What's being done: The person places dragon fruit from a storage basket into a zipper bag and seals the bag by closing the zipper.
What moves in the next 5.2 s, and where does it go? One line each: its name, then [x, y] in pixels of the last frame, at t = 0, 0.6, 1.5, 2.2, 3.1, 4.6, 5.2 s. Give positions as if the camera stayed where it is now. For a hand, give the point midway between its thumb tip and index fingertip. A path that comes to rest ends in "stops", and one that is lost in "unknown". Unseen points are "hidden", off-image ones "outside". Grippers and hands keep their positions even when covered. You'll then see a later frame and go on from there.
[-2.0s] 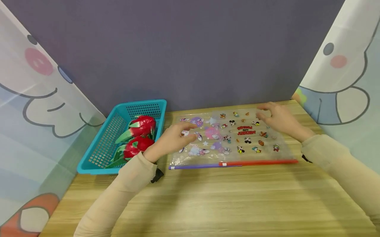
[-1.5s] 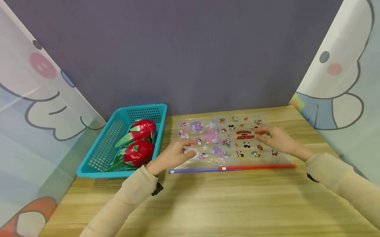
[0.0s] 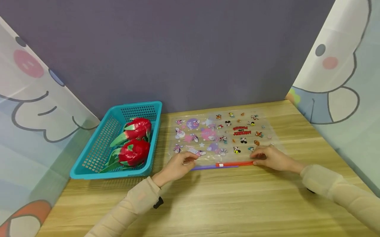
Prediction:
clear cartoon-print bag with red zipper: [249, 136] [250, 134] [241, 133] [233, 141] [234, 141] [222, 122] [224, 128]
left hand: [196, 163] [197, 165] [204, 155] [207, 138] [205, 136] [190, 142] [200, 145]
right hand: [253, 164] [255, 162] [242, 153] [216, 150] [218, 153] [241, 113] [236, 116]

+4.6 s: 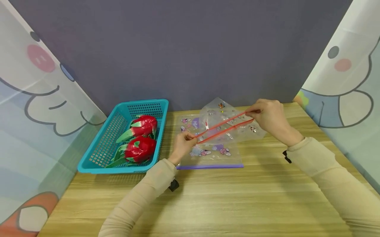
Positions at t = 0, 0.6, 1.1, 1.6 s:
clear cartoon-print bag with red zipper: [229, 122] [231, 128] stops
left hand: [196, 141] [206, 144] [206, 145] [197, 151]
right hand: [249, 113] [244, 116] [242, 118] [244, 120]

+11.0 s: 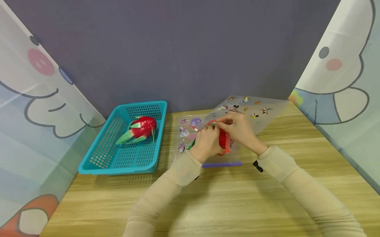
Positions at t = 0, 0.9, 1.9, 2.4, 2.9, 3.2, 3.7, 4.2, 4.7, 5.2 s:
clear cartoon-print bag with red zipper: [242, 118] [235, 128] [228, 131] [228, 132] [229, 131] [229, 130] [230, 128] [233, 128] [235, 131] [236, 131]
red dragon fruit with green leaves: [220, 139] [220, 138] [220, 137] [220, 135] [222, 135] [226, 134] [234, 131] stops
left hand: [222, 139] [219, 136] [213, 131] [205, 128] [209, 130] [206, 126] [206, 118] stops
right hand: [217, 124] [218, 123] [227, 110] [229, 109] [233, 110] [234, 109] [240, 112] [249, 133] [242, 159] [233, 164]

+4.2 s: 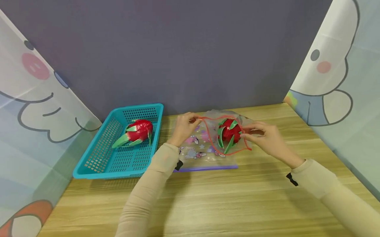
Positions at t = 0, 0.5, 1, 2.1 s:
clear cartoon-print bag with red zipper: [229, 130] [230, 133] [231, 133] [230, 112]
red dragon fruit with green leaves: [229, 132] [229, 134] [229, 134] [231, 120]
left hand: [202, 119] [201, 120] [201, 119] [203, 106]
right hand: [244, 135] [237, 161] [229, 166] [255, 111]

